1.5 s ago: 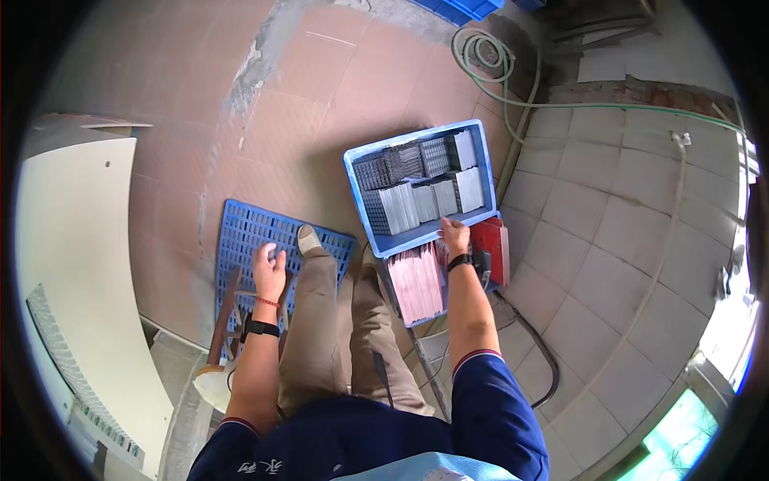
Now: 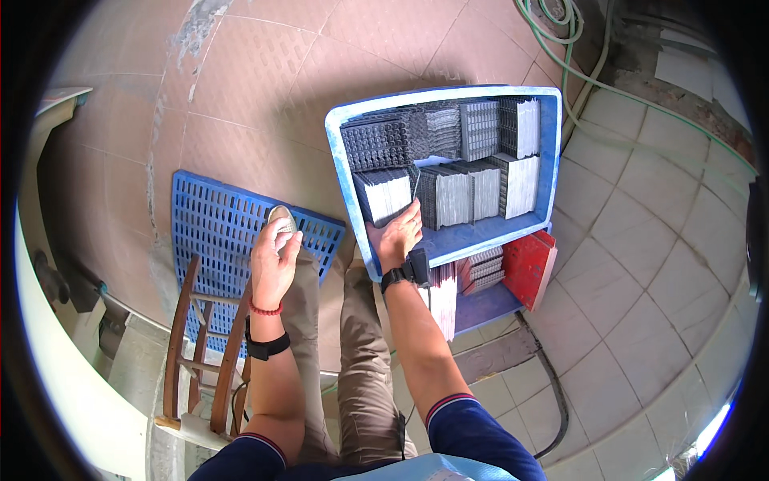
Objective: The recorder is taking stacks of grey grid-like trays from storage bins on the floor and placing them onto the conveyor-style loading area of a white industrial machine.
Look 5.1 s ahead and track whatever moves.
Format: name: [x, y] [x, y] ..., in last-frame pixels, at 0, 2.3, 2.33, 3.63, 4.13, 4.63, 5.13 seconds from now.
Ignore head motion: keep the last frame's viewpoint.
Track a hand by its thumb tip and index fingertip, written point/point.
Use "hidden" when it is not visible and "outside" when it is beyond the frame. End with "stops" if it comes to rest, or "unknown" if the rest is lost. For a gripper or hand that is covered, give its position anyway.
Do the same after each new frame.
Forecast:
tall stack of light grey trays: [384, 195] [292, 267] [294, 267] [234, 246] [239, 242] stops
left hand: [297, 237]/[288, 223] [204, 286]/[256, 217] [205, 282]/[253, 218] [174, 293]/[204, 215] [179, 285]/[215, 208] [178, 284]/[213, 205] [176, 289]/[206, 211]
right hand: [372, 225]/[422, 203] [343, 333]/[368, 250] [365, 315]/[386, 250] [449, 132]/[442, 141] [463, 130]/[457, 136] [458, 125]/[450, 135] [368, 170]/[419, 145]

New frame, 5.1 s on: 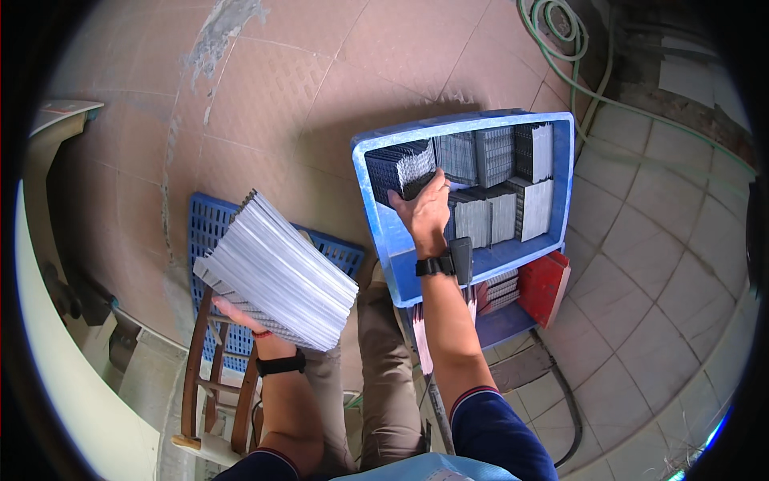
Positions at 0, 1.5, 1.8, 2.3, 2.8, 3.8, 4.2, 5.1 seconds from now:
tall stack of light grey trays: [275, 272] [217, 423] outside outside outside hidden hidden outside
stack of dark grey grid trays: [400, 170] [433, 407] [443, 400] hidden hidden hidden hidden hidden
left hand: [203, 318]/[233, 242] [155, 448]/[159, 396] outside outside outside unknown
right hand: [390, 198]/[440, 174] [448, 433]/[457, 403] [467, 423]/[483, 380] unknown

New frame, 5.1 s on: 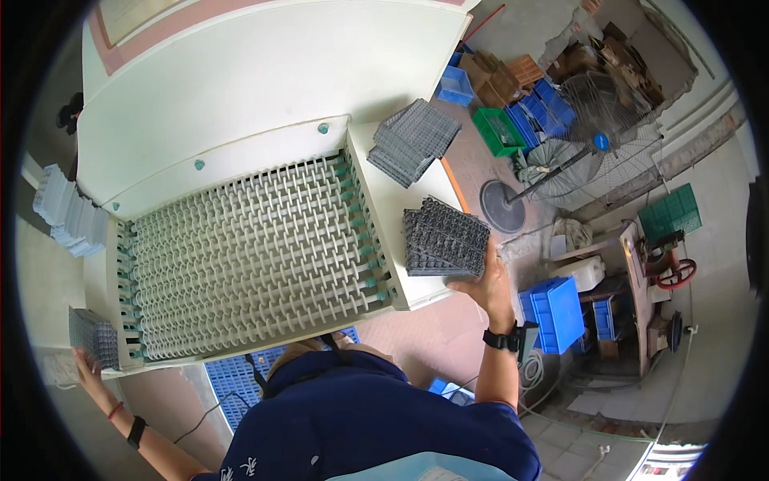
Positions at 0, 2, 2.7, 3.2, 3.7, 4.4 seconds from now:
stack of dark grey grid trays: [445, 238] [404, 186] [401, 180] [401, 180] hidden hidden
left hand: [74, 357]/[80, 350] [148, 389]/[150, 380] [303, 343]/[305, 334] [364, 356]/[368, 353] [421, 368]/[419, 369] [438, 411]/[436, 409]
right hand: [452, 288]/[490, 235] [402, 208]/[378, 184] [512, 335]/[518, 330] [441, 409]/[446, 405] [428, 476]/[424, 478] outside

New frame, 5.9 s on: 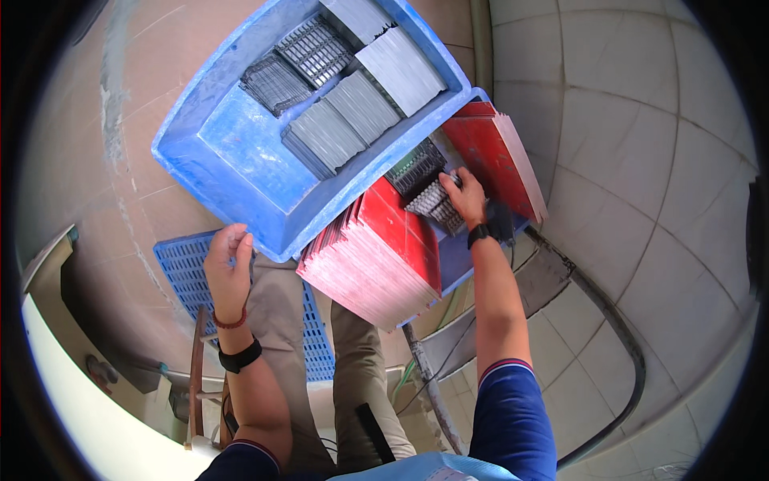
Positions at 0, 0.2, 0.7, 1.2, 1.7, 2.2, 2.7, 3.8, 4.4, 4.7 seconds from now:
stack of black grid trays: [437, 204] [454, 220] [459, 225] [457, 226] [459, 229] [453, 221] stops
bundle of black and silver grid trays: [412, 166] [412, 166] [412, 166] [412, 166] [412, 166] [412, 166] [410, 184] [449, 200] [367, 288] [369, 289]
left hand: [246, 240]/[242, 231] [248, 239]/[245, 229] [251, 240]/[244, 229] [258, 243]/[250, 231] [260, 247]/[252, 234] [260, 245]/[251, 231] [261, 247]/[251, 232] [277, 250]/[262, 226] [364, 303]/[364, 265] [365, 298]/[364, 260]
right hand: [445, 180]/[454, 178] [469, 206]/[473, 200] [473, 216]/[486, 210] [454, 221]/[478, 213] [456, 227]/[473, 215] [454, 213]/[470, 189] [402, 166]/[432, 137] [459, 219]/[482, 200] [386, 302]/[392, 283] [436, 302]/[436, 283]

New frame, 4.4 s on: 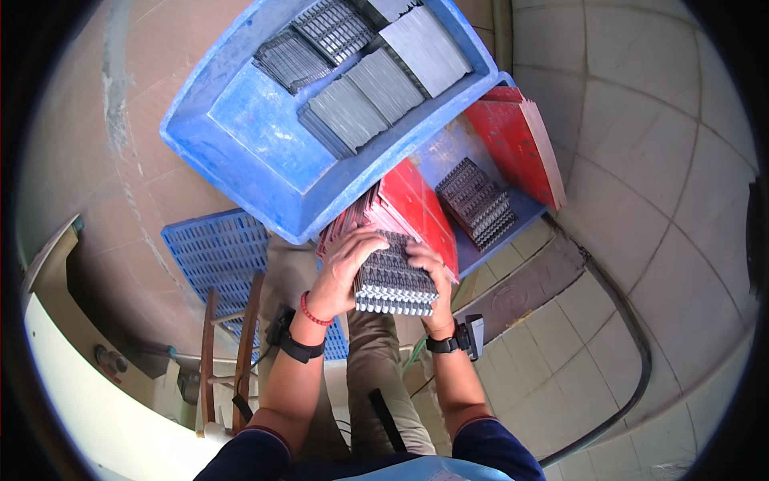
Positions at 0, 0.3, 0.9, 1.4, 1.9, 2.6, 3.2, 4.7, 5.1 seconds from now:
bundle of black and silver grid trays: [394, 273] [397, 270] [392, 263] [382, 235] [374, 250] [351, 254] [347, 252] [340, 245] [335, 240]
short stack of black and silver grid trays: hidden hidden hidden hidden [370, 280] [399, 255] stops
single grey grid tray: hidden hidden hidden [485, 315] [455, 294] hidden hidden hidden hidden
left hand: [385, 287]/[387, 248] [386, 282]/[387, 243] [384, 280]/[385, 241] [373, 265]/[368, 245] [366, 277]/[333, 258] [339, 262]/[343, 239] [332, 254]/[336, 231] [326, 247]/[329, 226] [323, 242]/[326, 222]
right hand: [407, 285]/[413, 266] [458, 286]/[459, 267] [415, 310]/[411, 296] [522, 351]/[535, 346] [495, 321]/[506, 309] [503, 210]/[511, 209] [493, 202]/[506, 203] [421, 213]/[436, 193] [444, 195]/[453, 182]

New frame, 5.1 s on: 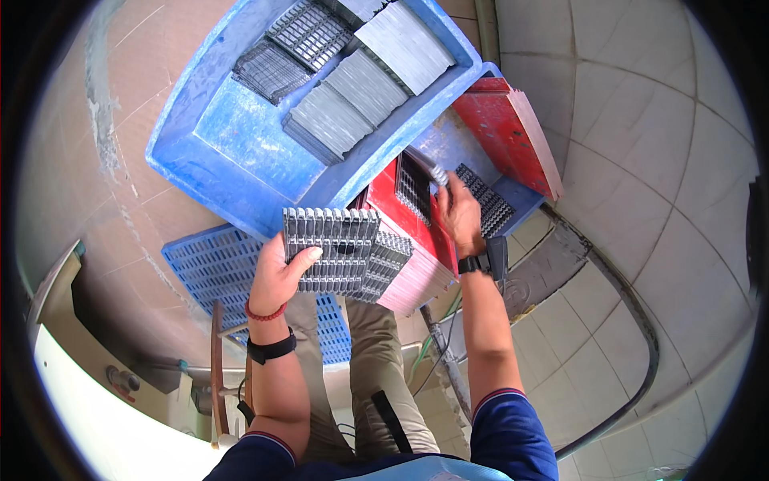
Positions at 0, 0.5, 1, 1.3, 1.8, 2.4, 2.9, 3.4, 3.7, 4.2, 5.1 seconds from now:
bundle of black and silver grid trays: [330, 249] [325, 233] [313, 235] [297, 227] [299, 227] [304, 226] [296, 222] [294, 225] [293, 226] [296, 226] [300, 230]
single grey grid tray: [427, 166] [470, 189] hidden hidden hidden hidden hidden hidden hidden hidden hidden
single black grid tray: hidden hidden hidden hidden hidden [463, 193] [402, 206] [313, 252] [314, 252] [318, 252] hidden
left hand: [317, 253]/[319, 233] [309, 232]/[314, 214] [284, 249]/[284, 218] [267, 246]/[265, 213] [271, 245]/[268, 215] [276, 242]/[273, 213] [245, 255]/[271, 214] [281, 253]/[276, 218] [278, 252]/[273, 218] [280, 253]/[275, 217] [276, 253]/[268, 218]
right hand: [439, 194]/[448, 180] [501, 230]/[505, 215] [349, 299]/[347, 290] [477, 245]/[473, 248] [475, 229]/[498, 223] [473, 224]/[488, 216] [415, 287]/[415, 278] [488, 230]/[501, 224] [476, 229]/[497, 222] [483, 229]/[490, 230] [423, 266]/[418, 266]

